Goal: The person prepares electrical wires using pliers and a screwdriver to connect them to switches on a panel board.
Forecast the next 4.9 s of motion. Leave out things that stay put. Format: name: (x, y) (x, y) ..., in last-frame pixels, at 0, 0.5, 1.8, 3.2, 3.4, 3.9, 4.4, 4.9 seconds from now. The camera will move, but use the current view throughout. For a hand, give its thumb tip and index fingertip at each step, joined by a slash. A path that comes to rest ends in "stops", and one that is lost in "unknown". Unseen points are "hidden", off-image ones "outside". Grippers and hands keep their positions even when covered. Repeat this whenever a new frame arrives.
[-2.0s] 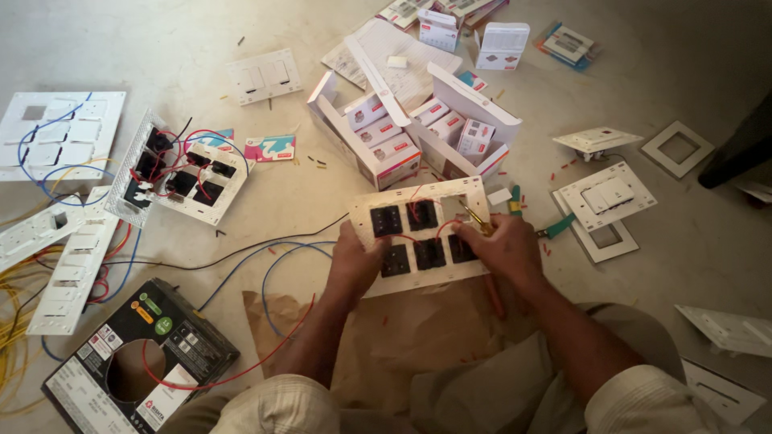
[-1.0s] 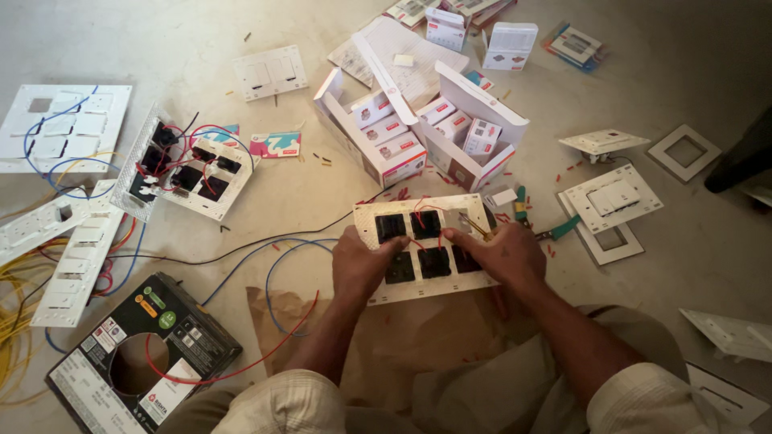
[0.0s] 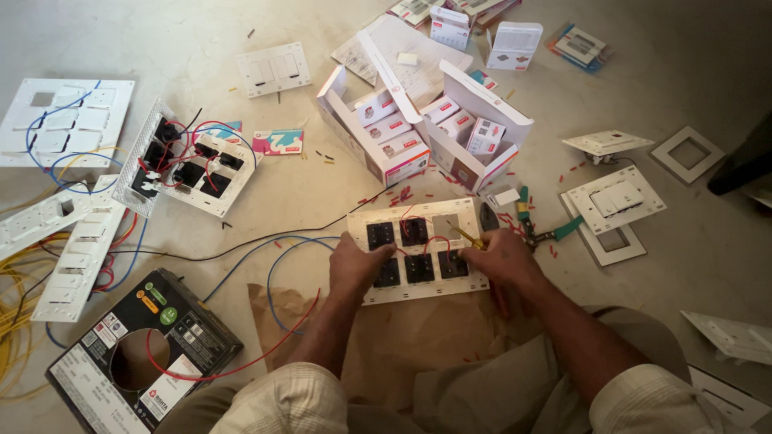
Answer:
white switch panel with five black modules: (417, 250) (415, 252) (386, 214) (416, 252) stops
yellow tester screwdriver: (467, 235) (464, 243) (448, 245) (479, 240) (481, 237) (470, 244) stops
left hand: (392, 248)/(365, 244) (393, 245)/(350, 240) (342, 201)/(335, 217) (386, 245)/(348, 241) (385, 246)/(346, 239) (386, 249)/(346, 233) (389, 251)/(349, 235) (389, 253)/(352, 238)
right hand: (464, 254)/(476, 253) (458, 258)/(471, 256) (451, 259)/(452, 248) (481, 261)/(483, 247) (481, 254)/(483, 241) (475, 286)/(469, 250) (476, 290)/(474, 257) (474, 288)/(470, 258)

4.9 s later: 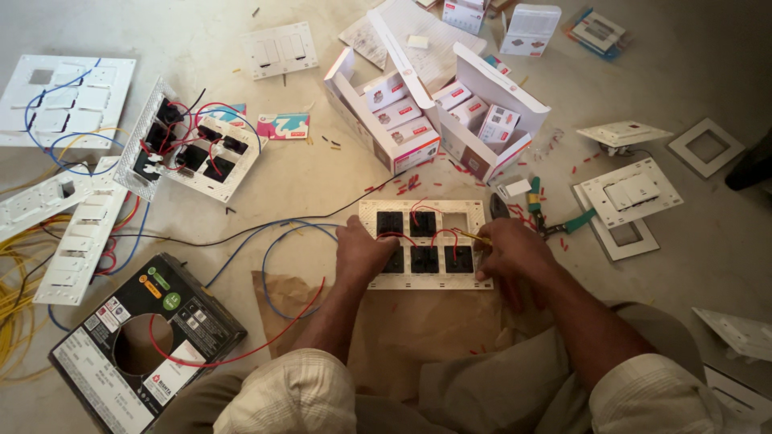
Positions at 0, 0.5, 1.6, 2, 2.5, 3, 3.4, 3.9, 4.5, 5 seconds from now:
left hand: (395, 241)/(358, 225) (382, 236)/(362, 227) (394, 233)/(365, 228) (379, 230)/(363, 228) (380, 234)/(368, 224) (390, 237)/(370, 222) stops
right hand: (482, 278)/(478, 248) (484, 267)/(481, 233) stops

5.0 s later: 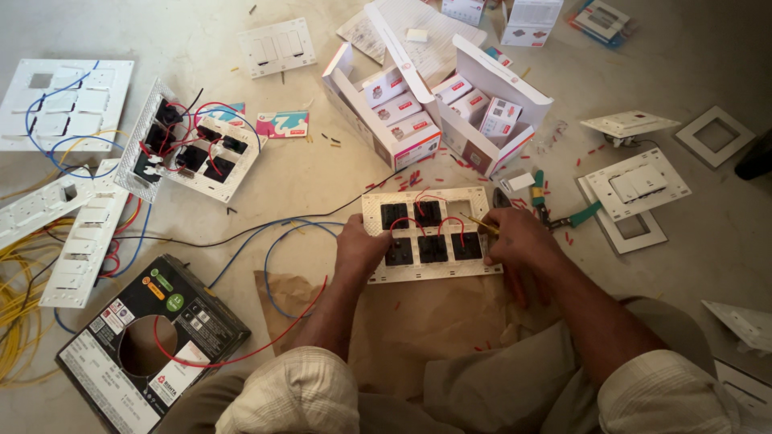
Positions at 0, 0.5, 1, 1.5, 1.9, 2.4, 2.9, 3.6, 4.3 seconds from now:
yellow tester screwdriver: (485, 224) (483, 225) (478, 228) (477, 224) (478, 242) stops
left hand: (389, 234)/(368, 220) (388, 234)/(367, 221) (390, 231)/(368, 221) (391, 231)/(368, 222) (387, 233)/(367, 222) (386, 231)/(364, 222) (386, 230)/(364, 222) (391, 231)/(365, 226) (333, 224)/(336, 209)
right hand: (489, 261)/(485, 226) (488, 261)/(484, 223) (486, 255)/(482, 221) (474, 244)/(481, 219) (583, 157)/(588, 151) (449, 256)/(450, 244) (436, 262)/(437, 244) (454, 245)/(467, 218) (449, 249)/(464, 217)

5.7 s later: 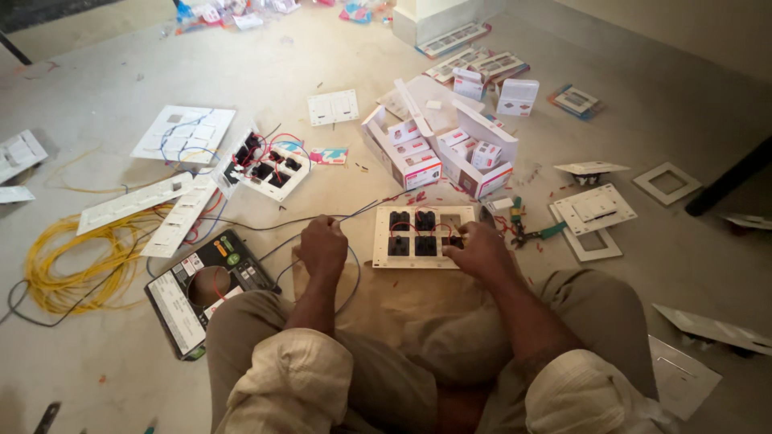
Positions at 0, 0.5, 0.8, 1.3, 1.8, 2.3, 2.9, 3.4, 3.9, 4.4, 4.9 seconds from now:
yellow tester screwdriver: (468, 253) (468, 253) (468, 253) (468, 253) hidden hidden hidden hidden (480, 243) (456, 224) (434, 285)
long blue wire: (298, 236) (300, 256) (298, 260) (344, 246) (330, 228) (329, 208) (334, 200) (331, 232) (329, 233) (329, 232) (329, 227)
left hand: (337, 225)/(334, 226) (350, 220)/(347, 222) (364, 179)/(356, 184) (374, 182)/(365, 189) (386, 233)/(392, 234) (377, 225)/(386, 220) (421, 236)/(421, 226) (390, 231)/(389, 234) (401, 242)/(396, 244) stops
right hand: (445, 251)/(464, 229) (438, 232)/(461, 215) (445, 236)/(466, 215) (453, 245)/(465, 231) (446, 242)/(449, 225) (453, 238)/(455, 233) (434, 239)/(431, 237) (469, 239)/(490, 226) (477, 253)/(486, 241) (457, 235)/(452, 224) (444, 253)/(439, 239)

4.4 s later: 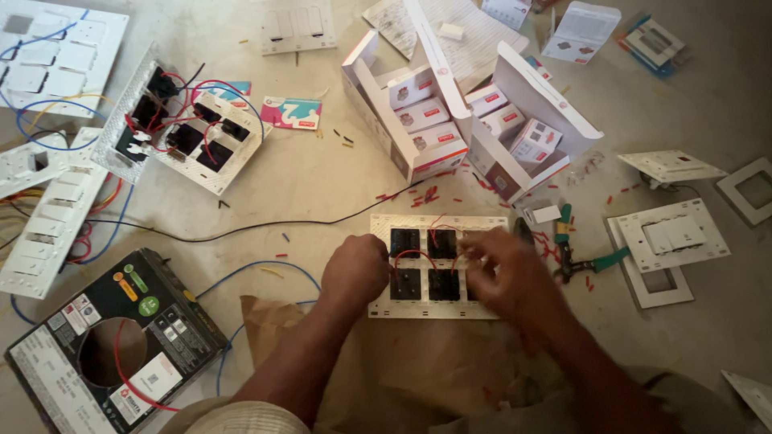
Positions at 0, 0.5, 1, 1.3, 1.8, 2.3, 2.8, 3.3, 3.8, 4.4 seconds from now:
yellow tester screwdriver: (473, 253) (434, 343) stops
red-handled pliers: (528, 258) (528, 258) (528, 258) (528, 258) (528, 258) (533, 275) (533, 275) (538, 260) (463, 283) (454, 274)
left hand: (387, 268)/(383, 265) (390, 268)/(381, 267) (376, 264)/(377, 265) (378, 263)/(380, 265) (376, 249)/(389, 249) (392, 253)/(390, 246) (398, 248)/(401, 246) (400, 243)/(400, 239) stops
right hand: (474, 275)/(466, 251) (452, 297)/(444, 271) (459, 288)/(455, 262) (452, 294)/(450, 265) (451, 284)/(457, 263) (523, 308)/(541, 272) (513, 295)/(541, 268) (530, 273)/(558, 266) (465, 302)/(450, 289) (449, 309)/(436, 291)

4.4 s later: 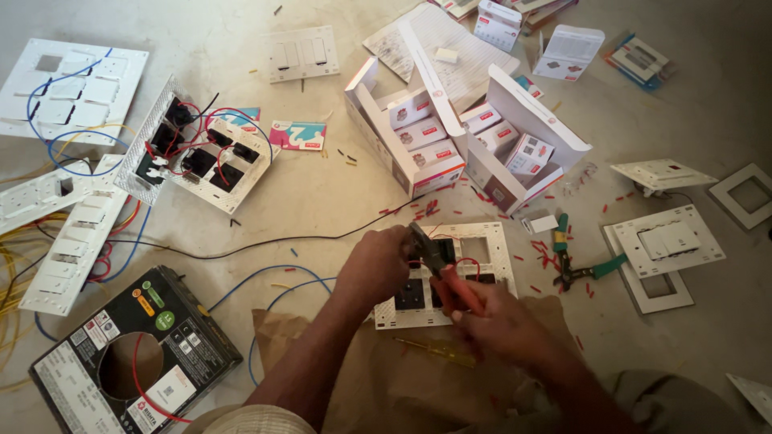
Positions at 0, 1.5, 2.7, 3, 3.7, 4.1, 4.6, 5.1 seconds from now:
red-handled pliers: (448, 278) (443, 272) (446, 273) (447, 272) (458, 267) (471, 269) (499, 259) (531, 260)
long blue wire: (283, 266) (286, 266) (292, 252) (293, 251) (287, 256) (288, 265) (297, 265) (290, 262)
left hand: (405, 250)/(404, 250) (407, 238)/(406, 241) (412, 240)/(408, 241) (413, 239)/(406, 238) (442, 259)/(403, 255) (451, 247)/(414, 253) (440, 226)/(414, 245) (431, 212)/(419, 212)
right hand: (452, 317)/(439, 301) (440, 312)/(431, 295) (441, 305)/(432, 298) (436, 303)/(439, 306) (456, 291)/(452, 294) (468, 298)/(464, 313) (486, 278)/(470, 288) (525, 288)/(544, 286)

